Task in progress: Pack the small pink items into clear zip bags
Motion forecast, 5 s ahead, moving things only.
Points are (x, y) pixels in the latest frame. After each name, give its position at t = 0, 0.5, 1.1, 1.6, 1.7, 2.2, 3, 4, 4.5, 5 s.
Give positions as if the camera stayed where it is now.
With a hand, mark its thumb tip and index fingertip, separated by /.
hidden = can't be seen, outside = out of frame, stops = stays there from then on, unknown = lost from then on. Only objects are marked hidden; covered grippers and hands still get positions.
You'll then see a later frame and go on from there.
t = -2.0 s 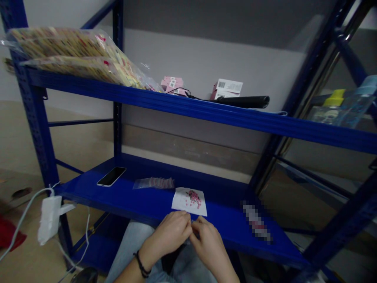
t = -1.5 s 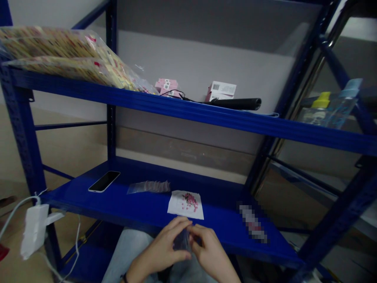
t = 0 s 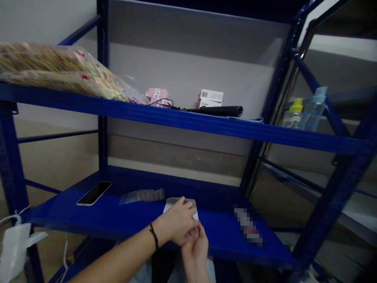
small clear zip bag: (191, 230) (143, 198) (131, 194) (133, 195) (133, 195) (149, 191) (174, 212) (175, 209) (175, 210) (169, 210)
left hand: (191, 240)/(196, 228) (147, 201)/(148, 188) (135, 201)/(136, 189) (137, 200)/(139, 189) (137, 201)/(137, 190) (155, 191)/(154, 182) (180, 215)/(180, 203) (179, 212)/(179, 203) (180, 213)/(180, 203) (171, 205)/(174, 200)
right hand: (196, 219)/(193, 221) (209, 197)/(208, 202) (183, 197)/(183, 203) (187, 195)/(185, 201) (189, 195)/(186, 200) (197, 210)/(193, 210) (192, 214)/(188, 216) (190, 207)/(188, 208) (188, 203)/(186, 205) (184, 213)/(180, 214)

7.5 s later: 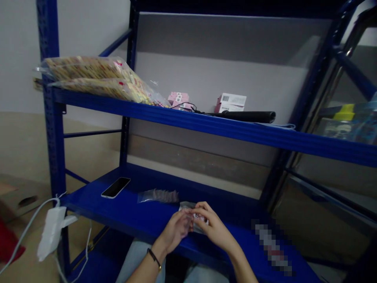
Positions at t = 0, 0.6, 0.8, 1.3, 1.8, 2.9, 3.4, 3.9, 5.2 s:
small clear zip bag: (188, 221) (177, 257) (179, 263) (178, 275) (229, 231) (233, 225) stops
small clear zip bag: hidden hidden hidden hidden hidden (174, 240) (175, 243) (186, 216) (191, 217)
left hand: (186, 210)/(194, 215) (178, 244)/(179, 254) (177, 248)/(174, 260) (184, 260)/(183, 271) (155, 201)/(154, 189) (179, 266)/(187, 231) (181, 269)/(186, 237) (191, 224)/(192, 210) (198, 219)/(197, 209)
right hand: (197, 219)/(192, 218) (188, 245)/(190, 254) (185, 251)/(188, 258) (182, 261)/(183, 267) (237, 222)/(237, 226) (179, 252)/(177, 256) (183, 265)/(174, 260) (208, 218)/(206, 221) (209, 218)/(205, 218)

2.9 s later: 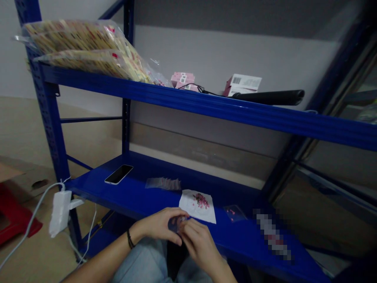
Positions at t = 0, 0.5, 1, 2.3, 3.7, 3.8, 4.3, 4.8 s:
small clear zip bag: (177, 224) (178, 227) (189, 203) (193, 203) (187, 204) (187, 204) (192, 206) (188, 205)
left hand: (181, 247)/(189, 216) (183, 251)/(189, 222) (194, 211)/(195, 197) (201, 206)/(199, 196) (186, 191)/(194, 194) (187, 193)/(194, 194) (197, 201)/(200, 199) (192, 197)/(196, 196)
right hand: (181, 236)/(179, 239) (185, 247)/(176, 243) (210, 205)/(208, 207) (211, 204)/(207, 204) (210, 205)/(206, 204) (210, 204)/(207, 204) (213, 195)/(209, 194) (211, 200)/(208, 202)

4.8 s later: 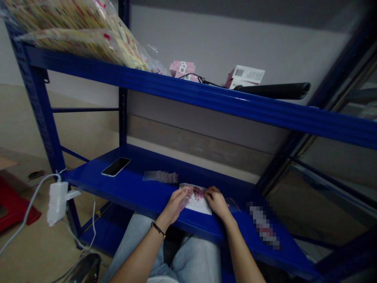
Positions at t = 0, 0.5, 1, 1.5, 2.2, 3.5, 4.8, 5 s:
small clear zip bag: (184, 197) (186, 204) (172, 230) (168, 242) (174, 237) (234, 205) stops
small clear zip bag: hidden hidden hidden hidden hidden hidden (176, 208) (183, 199)
left hand: (188, 190)/(192, 189) (189, 193)/(194, 198) (169, 218)/(170, 228) (169, 226)/(166, 236) (174, 224)/(173, 231) (160, 181)/(160, 169) (180, 221)/(184, 204) (186, 209)/(191, 194)
right hand: (207, 193)/(204, 195) (194, 204)/(189, 205) (179, 220)/(179, 222) (179, 227)/(181, 233) (179, 226)/(180, 231) (240, 199)/(242, 199) (204, 201)/(199, 201) (202, 198)/(198, 199)

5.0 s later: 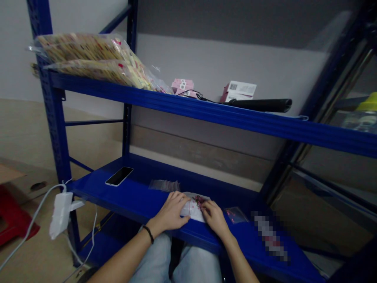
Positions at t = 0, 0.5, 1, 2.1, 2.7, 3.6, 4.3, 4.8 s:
small clear zip bag: (186, 208) (188, 209) (189, 208) (182, 202) (182, 201) (175, 202) stops
left hand: (189, 219)/(193, 203) (192, 214)/(193, 200) (194, 215)/(194, 200) (186, 204)/(186, 194) (185, 202)/(186, 194) (178, 195)/(181, 192) stops
right hand: (204, 207)/(201, 208) (202, 209)/(199, 210) (199, 200)/(197, 202) (199, 206)/(195, 205) (195, 199)/(193, 200) (206, 206)/(202, 204) (207, 205)/(204, 205) (208, 207)/(204, 207)

